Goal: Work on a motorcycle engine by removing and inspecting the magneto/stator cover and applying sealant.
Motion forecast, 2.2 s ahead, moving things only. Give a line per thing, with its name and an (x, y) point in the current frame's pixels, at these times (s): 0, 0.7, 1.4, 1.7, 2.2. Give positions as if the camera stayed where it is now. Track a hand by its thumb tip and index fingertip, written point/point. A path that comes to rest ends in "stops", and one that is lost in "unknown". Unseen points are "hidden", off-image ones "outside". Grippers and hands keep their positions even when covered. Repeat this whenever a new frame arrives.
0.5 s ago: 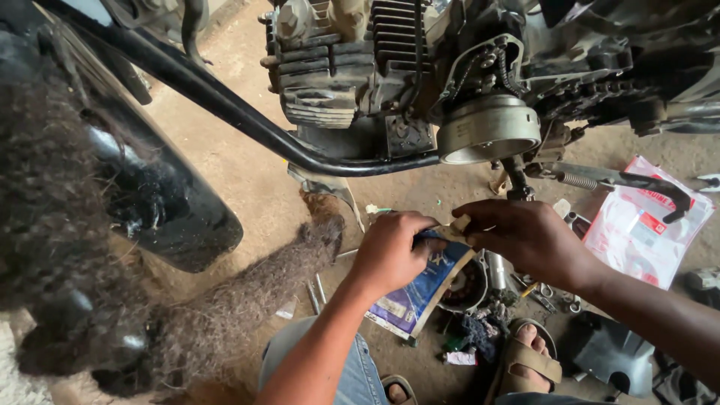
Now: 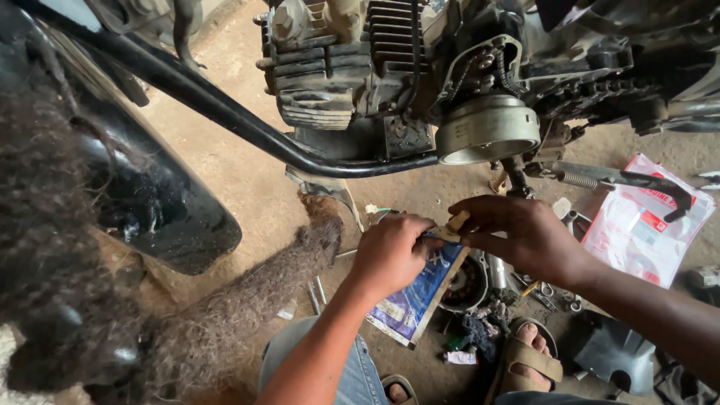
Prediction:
small cream-colored piece: (458, 220) (463, 219) (467, 217) stops
left hand: (428, 242)/(433, 233) (442, 247)/(441, 237) (448, 249)/(449, 241) (446, 241)/(444, 230) (441, 241)/(437, 232)
right hand: (470, 241)/(455, 209) (471, 237)/(459, 211) (472, 234)/(462, 209) (477, 228)/(467, 204) (471, 228)/(465, 206)

